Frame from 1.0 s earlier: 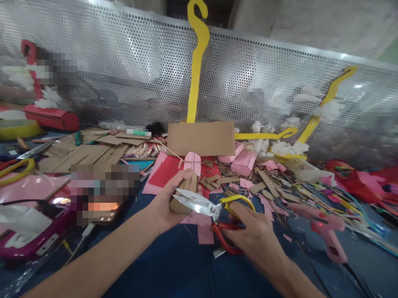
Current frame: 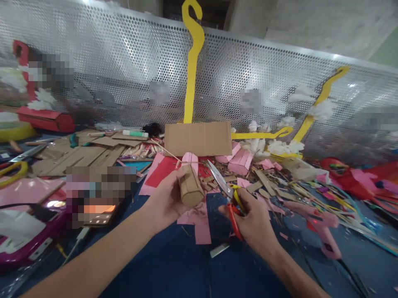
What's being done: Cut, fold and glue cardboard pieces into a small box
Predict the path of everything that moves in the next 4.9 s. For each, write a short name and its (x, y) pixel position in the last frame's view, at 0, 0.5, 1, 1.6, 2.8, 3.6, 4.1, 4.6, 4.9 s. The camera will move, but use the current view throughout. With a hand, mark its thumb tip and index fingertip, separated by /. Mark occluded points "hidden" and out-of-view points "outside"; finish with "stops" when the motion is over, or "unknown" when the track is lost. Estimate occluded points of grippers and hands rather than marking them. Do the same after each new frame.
small cardboard box: (190, 187) (183, 183) (185, 182) (186, 183) (188, 183) (187, 185) (186, 182) (188, 178) (190, 178)
scissors with red and yellow handles: (229, 195) (216, 207) (215, 208) (215, 209) (217, 210) (233, 198) (222, 204) stops
left hand: (190, 169)/(197, 173) (188, 166)/(195, 174) (189, 169)/(195, 177) (192, 172)/(192, 178) (195, 172)/(190, 181) (187, 171)/(200, 173) (188, 170)/(194, 173) (186, 166)/(197, 169) (187, 168)/(199, 172)
right hand: (221, 205)/(236, 209) (220, 214)/(223, 206) (221, 216)/(222, 207) (225, 216)/(224, 209) (229, 212)/(226, 212) (223, 201)/(241, 210) (221, 210)/(228, 205) stops

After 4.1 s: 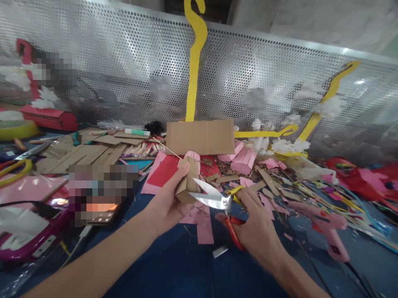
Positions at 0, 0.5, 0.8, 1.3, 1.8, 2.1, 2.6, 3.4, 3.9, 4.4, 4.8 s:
right hand: (224, 210)/(231, 205) (224, 210)/(232, 202) (225, 208)/(233, 202) (227, 211)/(233, 206) (223, 210)/(235, 202) (221, 209)/(235, 202) (220, 210)/(233, 202) (226, 214)/(231, 210) (217, 217)/(231, 217) (224, 209)/(234, 211) (227, 206)/(234, 205)

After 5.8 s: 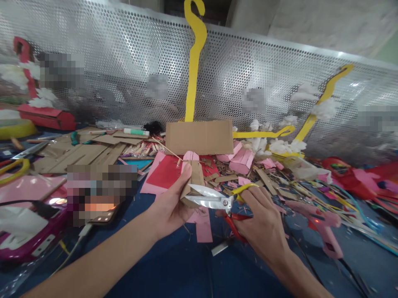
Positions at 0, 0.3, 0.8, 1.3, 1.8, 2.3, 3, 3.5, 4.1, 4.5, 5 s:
small cardboard box: (194, 181) (195, 181) (194, 182) (191, 184) (193, 183) (195, 183) (198, 181) (211, 179) (206, 177) (194, 168) (190, 161)
scissors with red and yellow handles: (226, 203) (226, 203) (225, 203) (237, 194) (222, 207) (223, 205) (250, 191) (251, 189) (243, 192) (230, 193) (225, 193)
left hand: (191, 169)/(202, 176) (194, 169)/(202, 178) (197, 172)/(204, 178) (189, 167)/(200, 174) (198, 174)/(205, 182) (203, 179)/(205, 188) (195, 170)/(207, 173) (201, 179)/(210, 172) (202, 171)/(203, 172) (195, 167)/(193, 165) (193, 165)/(192, 153)
right hand: (232, 204)/(238, 209) (232, 204)/(239, 210) (236, 204)/(240, 212) (227, 198)/(239, 198) (233, 208)/(231, 201) (234, 207)/(232, 198) (235, 194)/(242, 192) (236, 191)/(240, 196) (228, 196)/(231, 201) (222, 204)/(234, 205) (226, 211)/(231, 207)

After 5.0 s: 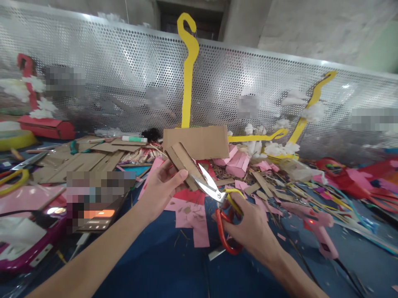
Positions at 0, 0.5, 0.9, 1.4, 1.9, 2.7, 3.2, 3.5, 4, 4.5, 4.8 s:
small cardboard box: (185, 166) (184, 166) (184, 166) (183, 165) (186, 168) (188, 170) (188, 170) (188, 170) (187, 170) (192, 174) (190, 174)
left hand: (188, 171)/(187, 159) (188, 172)/(185, 156) (187, 170)/(185, 156) (186, 169)/(183, 155) (188, 175)/(187, 155) (191, 179)/(190, 160) (189, 178)/(188, 158) (189, 176)/(188, 158) (189, 176)/(188, 158) (194, 183)/(193, 161) (194, 184)/(194, 164)
right hand: (222, 215)/(227, 211) (220, 214)/(233, 217) (221, 213)/(237, 219) (222, 210)/(231, 207) (226, 214)/(225, 205) (223, 216)/(230, 214) (224, 217)/(227, 213) (224, 216)/(229, 215) (225, 211)/(233, 213) (222, 211)/(225, 205) (220, 213)/(227, 213)

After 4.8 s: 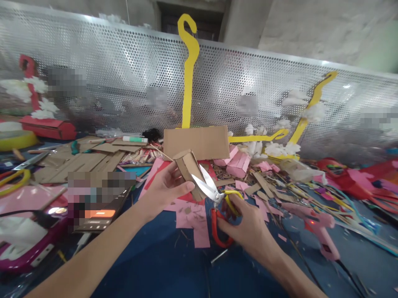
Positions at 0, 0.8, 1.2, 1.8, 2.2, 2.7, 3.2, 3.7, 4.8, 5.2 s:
small cardboard box: (191, 175) (191, 174) (190, 173) (194, 176) (196, 180) (195, 179) (195, 179) (201, 187) stops
scissors with red and yellow handles: (217, 197) (217, 197) (218, 196) (222, 194) (220, 197) (219, 197) (219, 196) (219, 198) (219, 196) (228, 190)
left hand: (195, 185)/(195, 164) (195, 182)/(192, 162) (194, 180)/(192, 160) (196, 186)/(195, 163) (199, 194)/(199, 169) (199, 191)/(197, 167) (200, 189)/(197, 165) (206, 203)/(205, 176) (203, 198)/(202, 175) (202, 196)/(201, 172)
right hand: (220, 214)/(227, 213) (220, 215)/(228, 219) (221, 213)/(231, 220) (219, 213)/(226, 205) (222, 214)/(228, 212) (222, 213)/(227, 215) (222, 212)/(227, 214) (223, 214)/(225, 212) (221, 211)/(229, 217) (224, 205)/(228, 207)

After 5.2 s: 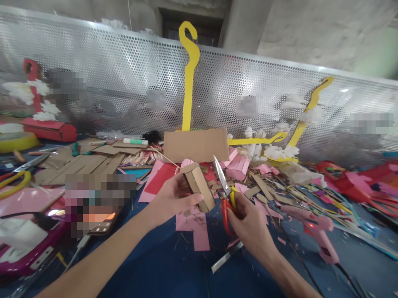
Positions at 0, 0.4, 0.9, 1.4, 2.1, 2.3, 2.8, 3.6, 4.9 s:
small cardboard box: (199, 187) (197, 186) (195, 183) (195, 182) (193, 181) (195, 183) (198, 188) (197, 187) (188, 181)
scissors with red and yellow handles: (228, 193) (228, 195) (219, 200) (218, 201) (217, 200) (220, 199) (218, 201) (216, 202) (229, 194)
left hand: (202, 198)/(201, 175) (201, 190)/(198, 165) (201, 193)/(197, 168) (200, 191)/(195, 164) (195, 186)/(193, 168) (198, 188)/(196, 170) (202, 200)/(202, 178) (201, 198)/(200, 176) (183, 170)/(193, 169)
right hand: (224, 208)/(228, 210) (218, 215)/(226, 204) (220, 218)/(225, 213) (221, 221)/(230, 221) (222, 219)/(229, 221) (219, 216)/(226, 213) (221, 217)/(225, 216) (219, 219)/(224, 221) (218, 212)/(224, 199)

